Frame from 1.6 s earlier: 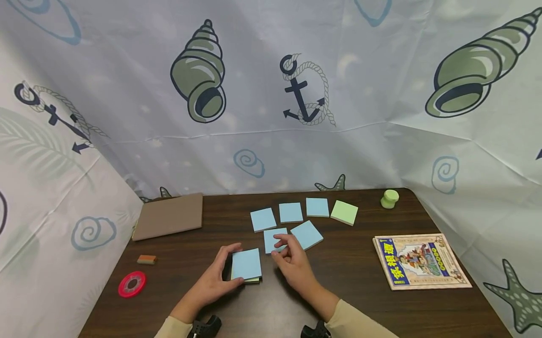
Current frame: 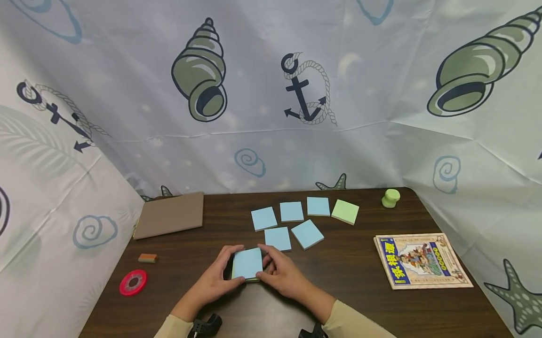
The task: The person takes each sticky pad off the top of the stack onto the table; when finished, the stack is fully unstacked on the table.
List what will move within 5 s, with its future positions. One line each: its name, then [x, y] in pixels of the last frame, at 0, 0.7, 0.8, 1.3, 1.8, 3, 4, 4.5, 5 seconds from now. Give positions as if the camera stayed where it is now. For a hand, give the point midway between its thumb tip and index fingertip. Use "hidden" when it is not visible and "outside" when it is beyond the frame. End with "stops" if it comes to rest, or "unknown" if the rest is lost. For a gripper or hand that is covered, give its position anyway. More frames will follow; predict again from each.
blue sticky pad: [247, 263] [252, 263] [256, 262] [283, 244] [326, 222] [332, 233] stops
right hand: [249, 259] [256, 256] [258, 254] [284, 236] [325, 215] [331, 220] [275, 247] [256, 258] [254, 257]

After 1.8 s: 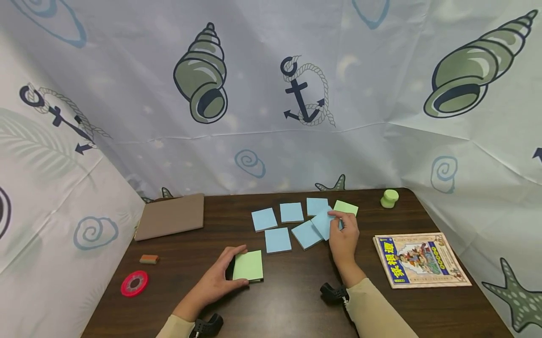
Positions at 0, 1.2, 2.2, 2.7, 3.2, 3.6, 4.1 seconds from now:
blue sticky pad: [326, 223] [332, 233] stops
green sticky pad: [248, 266] [248, 266] [248, 266] [252, 261] [254, 262] [259, 267] [270, 265]
right hand: [325, 215] [330, 221] [275, 247] [256, 258] [255, 257] [256, 263] [265, 257]

